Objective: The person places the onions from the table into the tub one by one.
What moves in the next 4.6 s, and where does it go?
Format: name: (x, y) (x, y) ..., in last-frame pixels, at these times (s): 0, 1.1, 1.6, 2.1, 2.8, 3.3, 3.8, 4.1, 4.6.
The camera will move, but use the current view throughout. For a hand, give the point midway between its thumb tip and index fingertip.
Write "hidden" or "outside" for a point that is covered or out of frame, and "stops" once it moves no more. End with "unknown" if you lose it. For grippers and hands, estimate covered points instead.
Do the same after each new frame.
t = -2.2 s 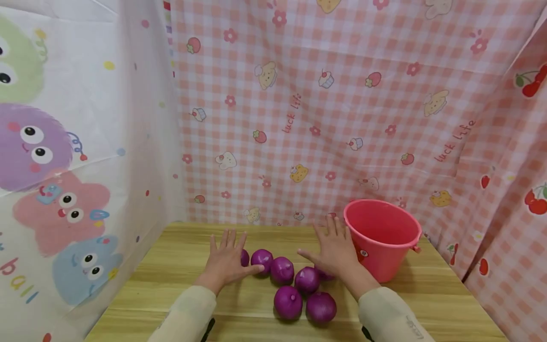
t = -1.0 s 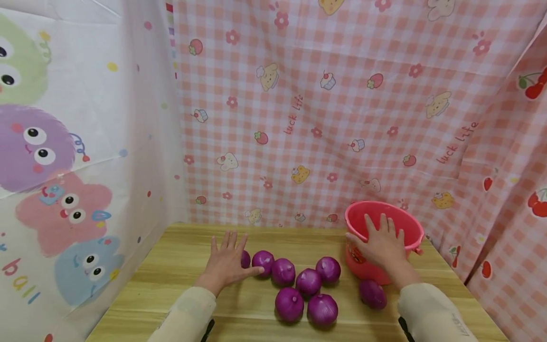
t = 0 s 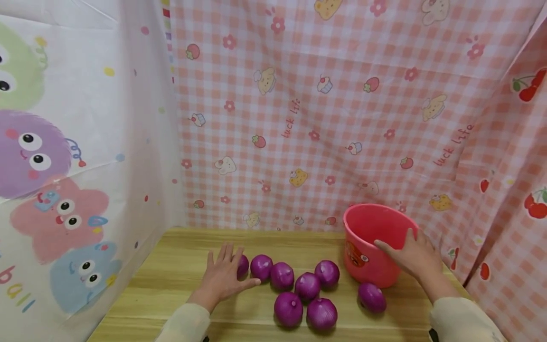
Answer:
purple onion: (242, 265) (242, 265) (242, 265) (242, 265) (242, 265) (240, 264) (241, 263) (240, 260) (244, 248)
left hand: (250, 258) (239, 258) (235, 256) (234, 257) (236, 257) (237, 256) (239, 260) (239, 257) (245, 246)

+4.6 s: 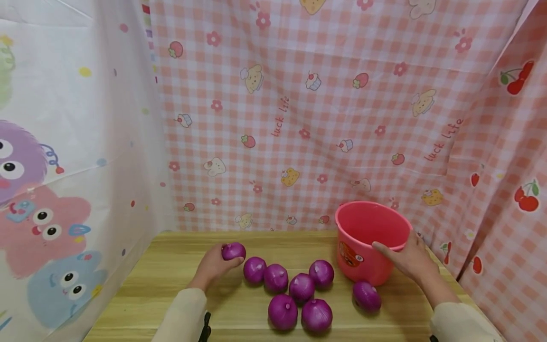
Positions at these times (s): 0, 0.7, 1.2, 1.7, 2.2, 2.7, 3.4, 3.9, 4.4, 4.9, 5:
purple onion: (233, 253) (259, 230) (285, 219) (311, 215) (339, 214) (354, 220) hidden hidden hidden hidden hidden
left hand: (237, 249) (261, 225) (286, 216) (310, 211) (339, 211) (354, 216) (329, 217) (288, 225) (250, 239) (239, 248) (239, 250)

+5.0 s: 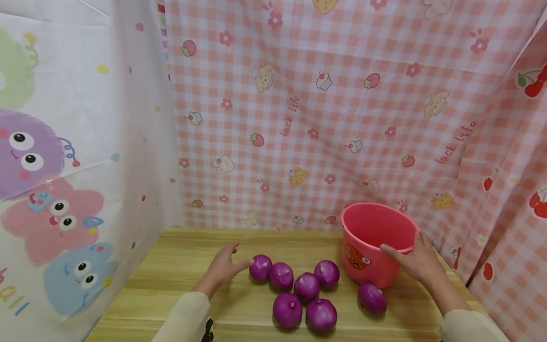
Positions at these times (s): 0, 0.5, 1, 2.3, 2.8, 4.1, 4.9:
purple onion: (261, 268) (261, 268) (261, 268) (260, 266) (255, 260) (271, 238) (301, 222)
left hand: (246, 247) (249, 254) (257, 257) (260, 262) (256, 256) (272, 233) (299, 218)

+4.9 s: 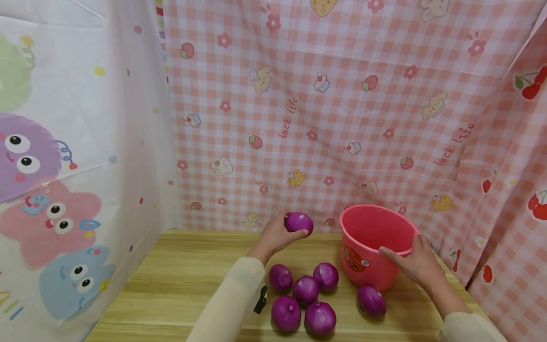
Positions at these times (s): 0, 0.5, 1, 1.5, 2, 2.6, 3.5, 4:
purple onion: (299, 224) (324, 220) (347, 220) (360, 222) hidden hidden hidden hidden
left hand: (298, 220) (321, 215) (344, 214) (358, 217) (352, 218) (320, 211) (282, 226) (274, 242)

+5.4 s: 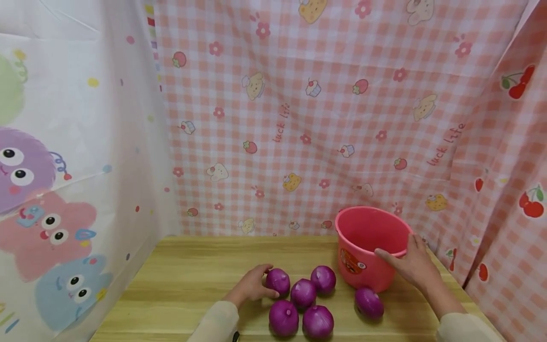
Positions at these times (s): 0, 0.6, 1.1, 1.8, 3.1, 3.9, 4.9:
purple onion: (278, 282) (278, 282) (276, 277) (274, 261) (294, 237) (317, 225) (346, 223)
left hand: (274, 275) (276, 276) (276, 273) (274, 257) (292, 233) (314, 221) (342, 219)

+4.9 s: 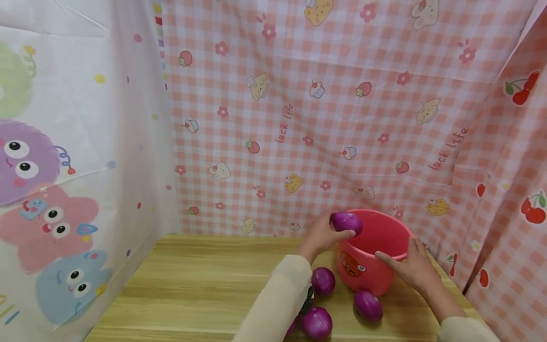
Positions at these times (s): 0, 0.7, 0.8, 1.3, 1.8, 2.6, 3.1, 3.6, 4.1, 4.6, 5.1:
purple onion: (347, 224) (372, 247) (376, 250) hidden hidden hidden hidden hidden hidden hidden hidden
left hand: (344, 220) (351, 221) (346, 221) (332, 219) (311, 219) (286, 240) (277, 266) (276, 294) (278, 304) (279, 310) (280, 311)

